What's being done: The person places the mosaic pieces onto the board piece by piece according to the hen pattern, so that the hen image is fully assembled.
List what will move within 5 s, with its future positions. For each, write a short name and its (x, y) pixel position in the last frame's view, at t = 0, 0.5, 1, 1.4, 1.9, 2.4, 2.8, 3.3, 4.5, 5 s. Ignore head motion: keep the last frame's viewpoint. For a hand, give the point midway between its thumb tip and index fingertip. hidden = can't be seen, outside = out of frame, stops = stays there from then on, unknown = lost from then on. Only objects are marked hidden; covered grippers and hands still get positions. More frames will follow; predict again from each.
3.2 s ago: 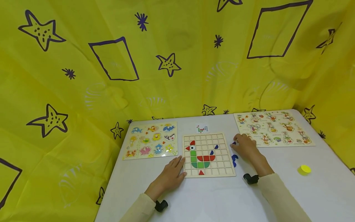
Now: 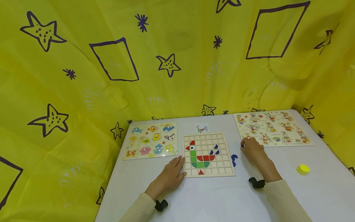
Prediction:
blue semicircle mosaic piece: (242, 146) (241, 147) (239, 148) (238, 148) (237, 148) (225, 154) (220, 157) stops
right hand: (244, 148) (242, 149) (239, 150) (240, 150) (239, 150) (227, 155) (221, 159) (221, 158) (249, 153) (249, 154)

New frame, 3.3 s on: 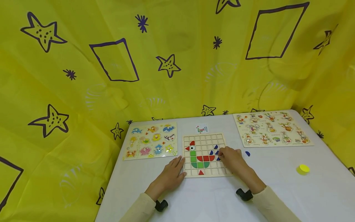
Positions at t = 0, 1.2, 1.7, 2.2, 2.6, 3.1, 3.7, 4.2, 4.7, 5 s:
blue semicircle mosaic piece: (248, 154) (247, 152) (245, 152) (242, 151) (239, 150) (236, 149) (222, 145) stops
right hand: (221, 158) (249, 153) (248, 154) (245, 152) (247, 151) (239, 151) (225, 148) (225, 148) (228, 148) (235, 149)

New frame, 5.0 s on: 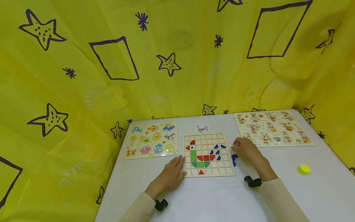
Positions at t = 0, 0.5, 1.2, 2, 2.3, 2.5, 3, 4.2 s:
blue semicircle mosaic piece: (235, 156) (236, 155) (238, 151) (239, 149) (237, 150) (233, 148) (224, 150) (225, 152)
right hand: (236, 148) (240, 156) (242, 153) (243, 152) (241, 153) (236, 152) (227, 153) (239, 156)

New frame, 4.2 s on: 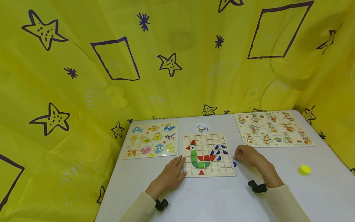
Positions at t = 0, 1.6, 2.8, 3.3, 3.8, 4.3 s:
blue semicircle mosaic piece: (235, 157) (231, 154) (226, 157) stops
right hand: (239, 157) (235, 158) (230, 160) (239, 160) (238, 165) (240, 163)

